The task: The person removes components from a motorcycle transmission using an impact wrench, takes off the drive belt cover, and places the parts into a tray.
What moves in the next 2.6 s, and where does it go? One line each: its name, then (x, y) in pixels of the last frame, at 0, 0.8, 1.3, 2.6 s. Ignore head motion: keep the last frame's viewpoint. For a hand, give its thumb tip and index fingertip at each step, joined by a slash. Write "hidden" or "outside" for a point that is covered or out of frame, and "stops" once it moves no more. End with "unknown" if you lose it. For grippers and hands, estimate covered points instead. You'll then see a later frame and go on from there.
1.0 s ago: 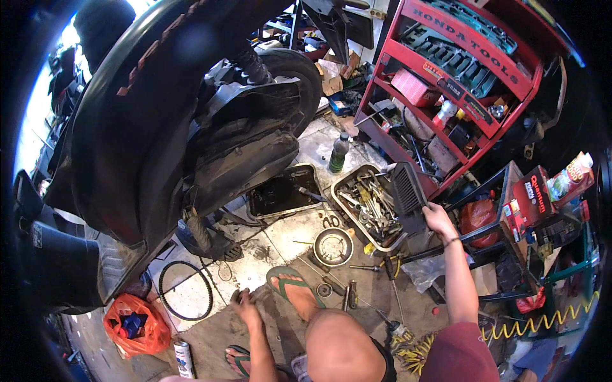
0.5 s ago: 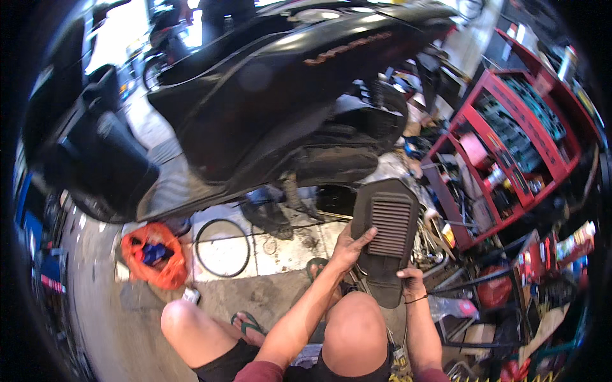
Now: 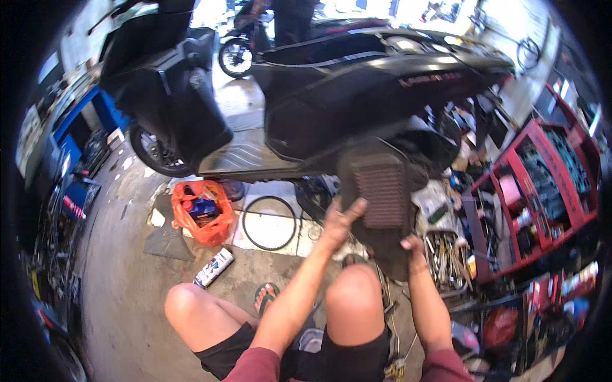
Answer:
black pleated air filter: (379, 205) (263, 287) (260, 276) (267, 277)
left hand: (366, 203)/(357, 188) (259, 349)/(258, 361) (261, 324)/(257, 328) (259, 294)/(261, 299)
right hand: (395, 244)/(385, 234) (285, 308)/(273, 280) (264, 280)/(266, 281) (287, 284)/(279, 278)

